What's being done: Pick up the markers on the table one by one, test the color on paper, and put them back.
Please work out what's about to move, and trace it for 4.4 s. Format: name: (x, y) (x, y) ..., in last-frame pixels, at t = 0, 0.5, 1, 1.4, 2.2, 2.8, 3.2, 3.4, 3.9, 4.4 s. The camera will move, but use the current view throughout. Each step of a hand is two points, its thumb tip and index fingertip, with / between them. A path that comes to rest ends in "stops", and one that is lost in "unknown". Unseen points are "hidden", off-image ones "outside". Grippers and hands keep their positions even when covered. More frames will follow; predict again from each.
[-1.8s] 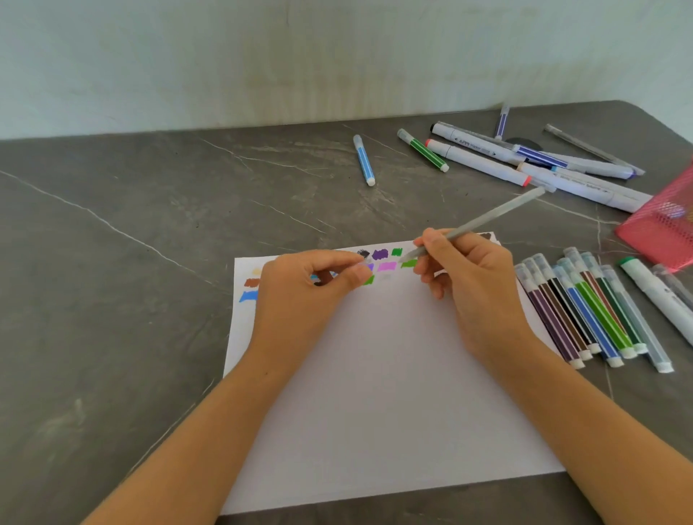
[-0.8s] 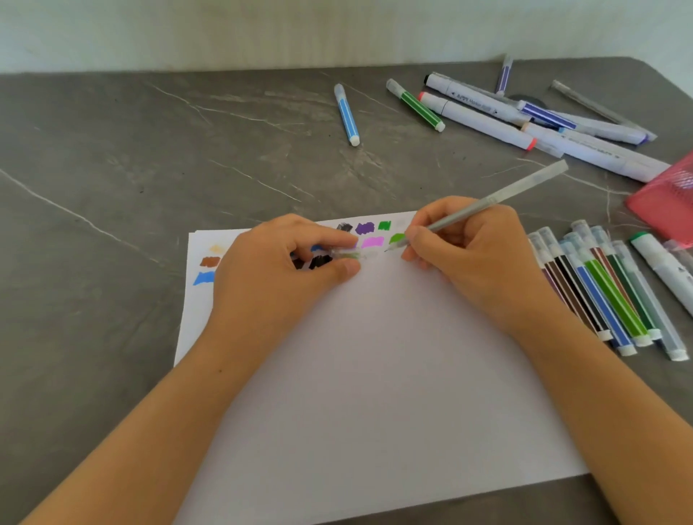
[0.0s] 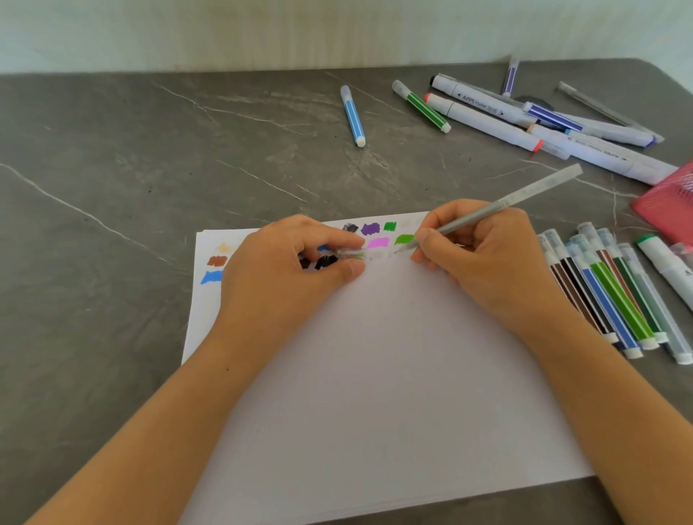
translucent grey gel pen: (488, 210) (491, 210) (494, 210) (499, 209) (507, 199) (469, 211) (470, 222) (472, 223) (468, 211) (608, 301)
left hand: (365, 260)/(367, 238) (366, 259)/(367, 237) (365, 260)/(368, 241) (364, 258)/(368, 239) (355, 239)/(358, 221) (365, 237)/(368, 223) (360, 242)/(374, 240) (362, 240)/(372, 262) (358, 220)/(364, 211) (484, 249)/(501, 226)
right hand: (418, 233)/(414, 238) (422, 233)/(418, 239) (423, 234)/(422, 241) (426, 230)/(425, 237) (430, 214)/(425, 214) (426, 217)/(395, 220) (408, 229)/(388, 224) (407, 234)/(385, 232) (417, 222)/(417, 206) (537, 291)/(524, 264)

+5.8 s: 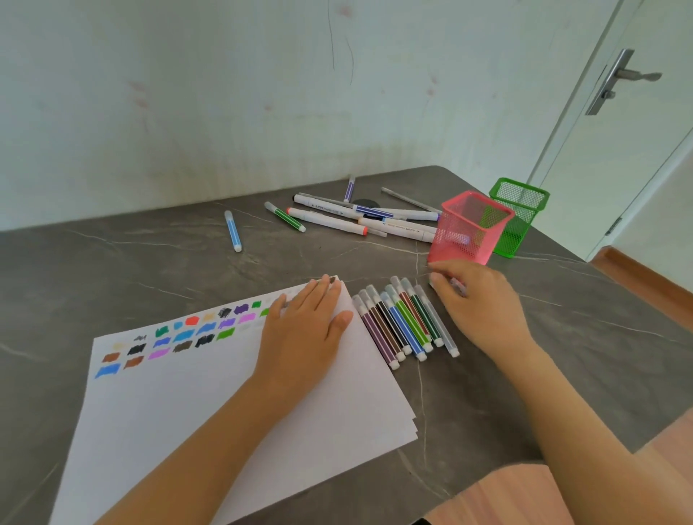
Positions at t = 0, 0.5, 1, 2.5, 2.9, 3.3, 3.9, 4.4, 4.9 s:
translucent grey gel pen: (463, 290) (475, 306) stops
translucent grey gel pen: (376, 232) hidden hidden (293, 281) (296, 287) (299, 278) (298, 280) (303, 274) (331, 258)
left hand: (345, 305)/(335, 268) (302, 271)/(288, 238) (303, 273)/(288, 242) (248, 309)/(251, 306) (245, 315)/(247, 315) (245, 309)/(250, 320) (251, 314)/(251, 310) (256, 313)/(259, 321) (248, 321)/(243, 313)
right hand: (436, 273)/(427, 263) (371, 238)/(362, 226) (371, 230)/(367, 215) (287, 268)/(278, 281) (280, 277)/(268, 292) (287, 270)/(271, 285) (265, 282)/(259, 301) (270, 279)/(257, 299) (297, 262)/(286, 280)

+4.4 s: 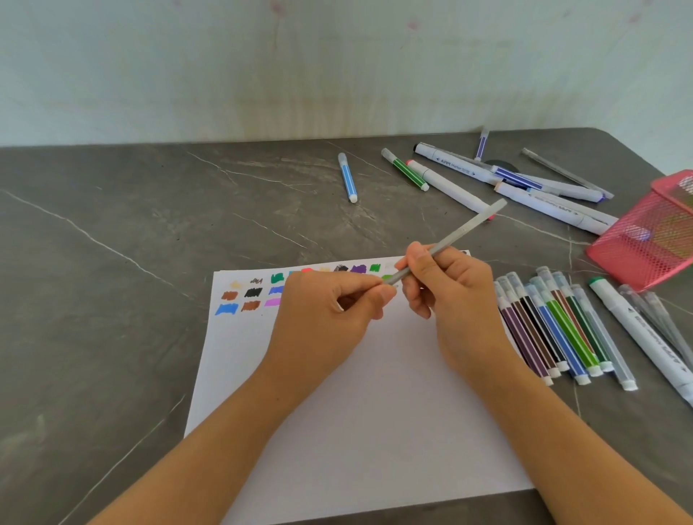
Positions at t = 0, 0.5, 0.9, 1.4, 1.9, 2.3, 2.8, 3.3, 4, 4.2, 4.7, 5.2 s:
translucent grey gel pen: (442, 246) (475, 231) (474, 249) (466, 253) (464, 254) (469, 252) (469, 253) (465, 254) (467, 253) (468, 253) (472, 252) (477, 252)
left hand: (392, 284)/(391, 294) (376, 290)/(371, 280) (369, 285)/(366, 274) (369, 289)/(368, 275) (368, 287)/(366, 274) (367, 286)/(366, 273) (368, 286)/(366, 273) (368, 286)/(367, 273) (368, 287)/(366, 273) (368, 286)/(367, 273) (369, 286)/(366, 272) (365, 280)/(367, 269)
right hand: (410, 247)/(390, 268) (441, 231)/(423, 250) (420, 260)/(415, 263) (412, 270)/(409, 274) (410, 273)/(408, 277) (415, 270)/(413, 273) (415, 270)/(413, 275) (411, 272)/(410, 277) (415, 270)/(413, 275) (415, 271)/(414, 275) (418, 270)/(416, 274) (423, 267)/(420, 272)

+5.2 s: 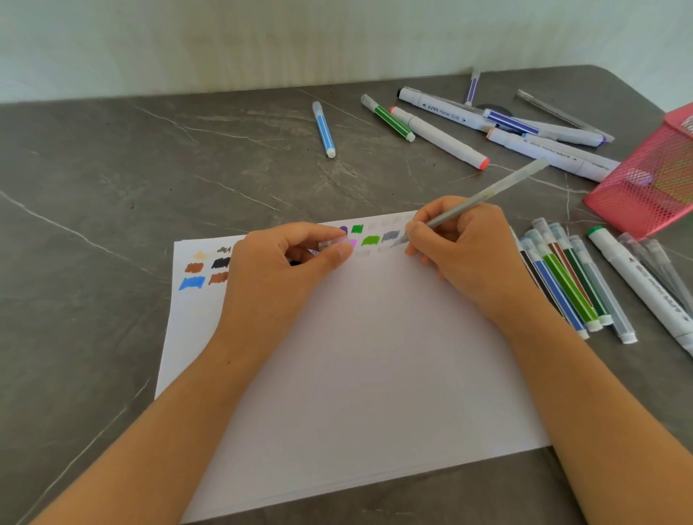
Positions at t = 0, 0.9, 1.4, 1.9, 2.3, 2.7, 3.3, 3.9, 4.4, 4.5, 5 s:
translucent grey gel pen: (469, 203) (444, 207) (430, 219) (430, 222) (415, 213) (403, 230) (591, 264) outside outside (683, 309) outside
left hand: (345, 241)/(347, 229) (351, 241)/(349, 225) (351, 243)/(358, 243) (347, 248)/(362, 262) (338, 233)/(343, 218) (328, 228)/(330, 205) (469, 295)/(452, 233) (573, 301)/(523, 219) (574, 303)/(524, 221) (570, 304)/(519, 216) (438, 239)/(405, 172)
right hand: (410, 224)/(407, 230) (410, 206)/(388, 216) (391, 222)/(372, 227) (385, 229)/(366, 237) (381, 219)/(377, 210) (410, 237)/(417, 225) (599, 276)/(592, 257) outside/(689, 303) (687, 315)/(686, 292) (678, 307)/(675, 285) (508, 237)/(509, 208)

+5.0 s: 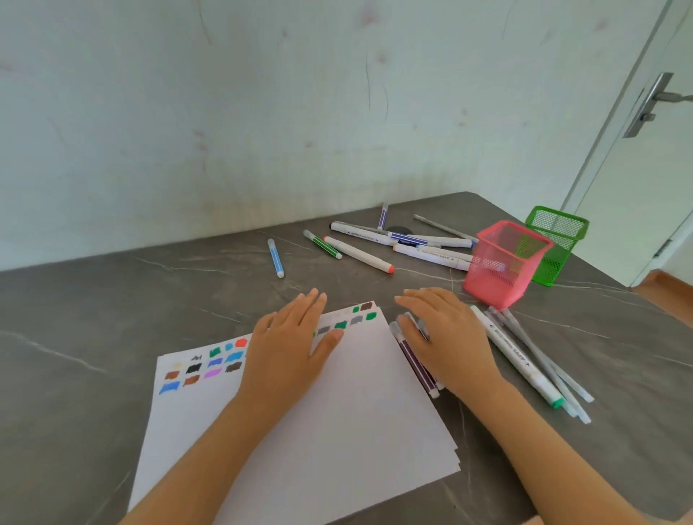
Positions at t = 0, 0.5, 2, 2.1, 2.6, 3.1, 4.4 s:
translucent grey gel pen: (369, 228) (369, 228) (369, 228) (369, 228) (368, 232) (359, 227) (331, 310)
left hand: (340, 329)/(325, 285) (327, 288)/(313, 257) (347, 263)/(330, 238) (348, 262)/(331, 239) (348, 263)/(331, 240) (339, 258)/(324, 231) (298, 339)/(293, 336)
right hand: (403, 320)/(400, 300) (374, 280)/(373, 261) (381, 223)/(373, 221) (380, 227)/(372, 223) (375, 235)/(371, 226) (381, 227)/(373, 217) (318, 315)/(311, 321)

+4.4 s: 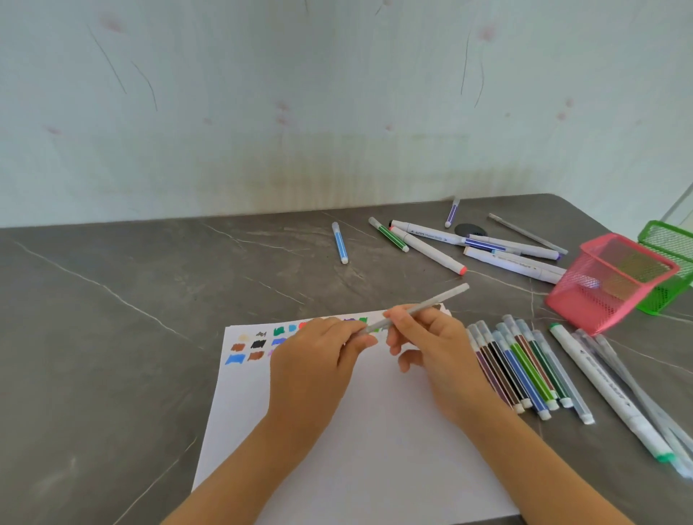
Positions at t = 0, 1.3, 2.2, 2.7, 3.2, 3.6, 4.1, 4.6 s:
translucent grey gel pen: (412, 310) (439, 294) (452, 309) (454, 310) (455, 310) (456, 311) stops
left hand: (371, 335)/(362, 329) (363, 343)/(358, 329) (362, 347)/(364, 330) stops
right hand: (392, 312)/(383, 317) (425, 292)/(411, 304) (417, 315)/(413, 322) (418, 316)/(416, 321) (420, 316)/(417, 322) stops

